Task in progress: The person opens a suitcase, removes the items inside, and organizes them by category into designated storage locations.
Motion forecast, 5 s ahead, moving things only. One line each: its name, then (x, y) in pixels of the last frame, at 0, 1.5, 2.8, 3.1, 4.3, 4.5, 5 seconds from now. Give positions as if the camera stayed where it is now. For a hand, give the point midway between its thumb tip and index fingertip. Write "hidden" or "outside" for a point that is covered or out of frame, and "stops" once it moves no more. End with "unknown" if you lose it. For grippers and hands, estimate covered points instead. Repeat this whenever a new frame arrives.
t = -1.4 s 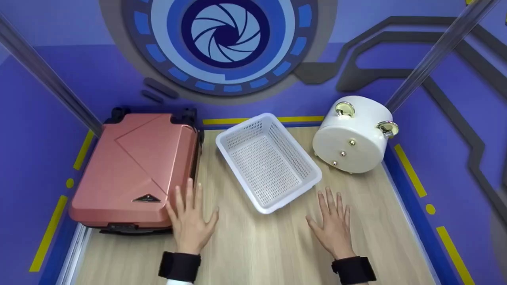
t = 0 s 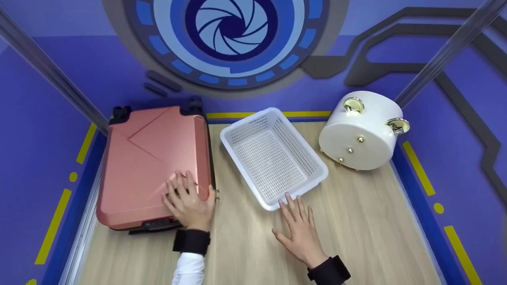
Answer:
pink hard-shell suitcase: (157, 166) (164, 170) (174, 171) (174, 171) (168, 186) stops
left hand: (202, 180) (212, 194) (192, 201) (191, 202) (201, 209) (200, 212) (187, 223)
right hand: (279, 217) (233, 200) (247, 204) (247, 210) (239, 221) stops

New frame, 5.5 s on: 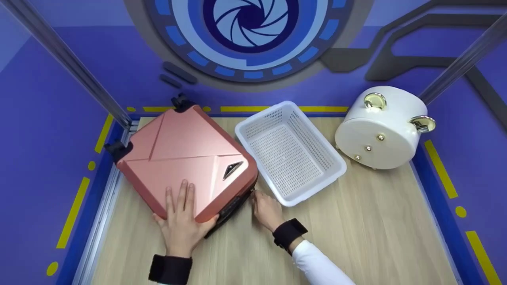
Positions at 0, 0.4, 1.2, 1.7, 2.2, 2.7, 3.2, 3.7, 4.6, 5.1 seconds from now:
pink hard-shell suitcase: (186, 166) (190, 160) (192, 158) (185, 161) (180, 164) (181, 162) (183, 161) (184, 157) stops
left hand: (208, 204) (217, 192) (215, 205) (220, 198) (227, 190) (225, 198) (227, 193) (232, 184) (234, 182) (218, 187)
right hand: (256, 201) (247, 206) (251, 201) (248, 199) (246, 204) (250, 201) (249, 205) (251, 207) (245, 214) (249, 213)

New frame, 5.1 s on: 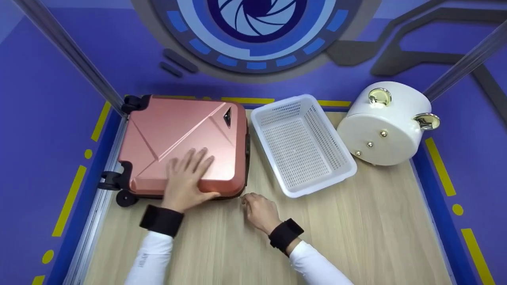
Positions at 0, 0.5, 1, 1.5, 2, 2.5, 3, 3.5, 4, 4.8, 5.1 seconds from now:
left hand: (219, 179) (211, 175) (213, 174) (207, 197) (240, 206) (238, 208) (224, 211) (180, 211) (137, 206) (129, 194) (141, 211)
right hand: (248, 206) (246, 205) (241, 207) (251, 187) (228, 168) (225, 173) (226, 173) (226, 173) (225, 175) (227, 175) (235, 158)

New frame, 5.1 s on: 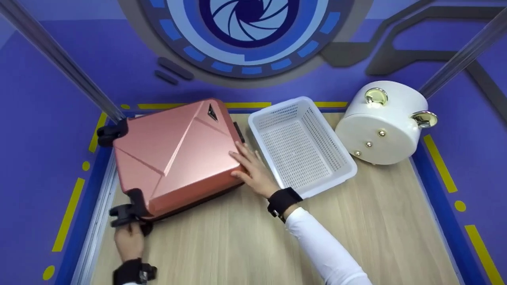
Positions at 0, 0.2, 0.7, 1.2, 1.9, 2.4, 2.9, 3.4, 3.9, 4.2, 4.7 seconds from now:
pink hard-shell suitcase: (178, 158) (178, 160) (183, 167) (193, 150) (209, 154) stops
left hand: (141, 222) (156, 235) (187, 248) (208, 225) (254, 217) (237, 221) (201, 226) (175, 232) (162, 217) (164, 220) (156, 200)
right hand: (233, 165) (241, 155) (231, 170) (233, 173) (241, 185) (248, 181) stops

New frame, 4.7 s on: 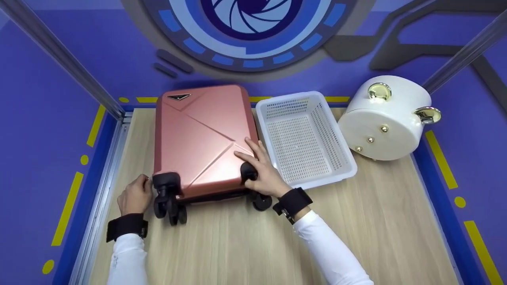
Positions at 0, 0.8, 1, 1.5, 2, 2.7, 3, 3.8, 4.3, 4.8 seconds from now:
pink hard-shell suitcase: (206, 142) (206, 143) (206, 143) (206, 142) (202, 142) (200, 142) (197, 141) (182, 143) (155, 141) (141, 143)
left hand: (153, 184) (213, 184) (222, 188) (222, 188) (215, 187) (211, 186) (206, 186) (153, 179) (116, 184) (80, 188)
right hand: (245, 170) (254, 177) (254, 181) (260, 185) (254, 188) (262, 189) (256, 196) (244, 211) stops

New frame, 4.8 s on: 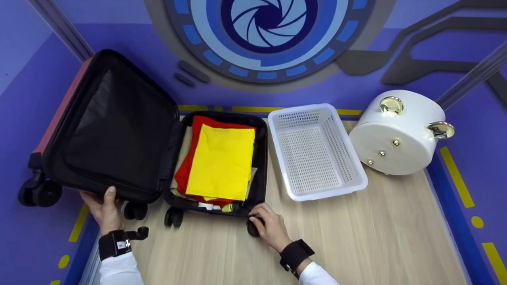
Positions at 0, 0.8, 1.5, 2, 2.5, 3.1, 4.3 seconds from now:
white plastic basket: (316, 152) (316, 152) (316, 152) (314, 155) (314, 169) stops
left hand: (99, 186) (99, 194) (253, 205) (288, 206) (279, 218) (266, 208) (203, 170)
right hand: (252, 218) (255, 218) (350, 189) (350, 198) (344, 219) (345, 209) (247, 171)

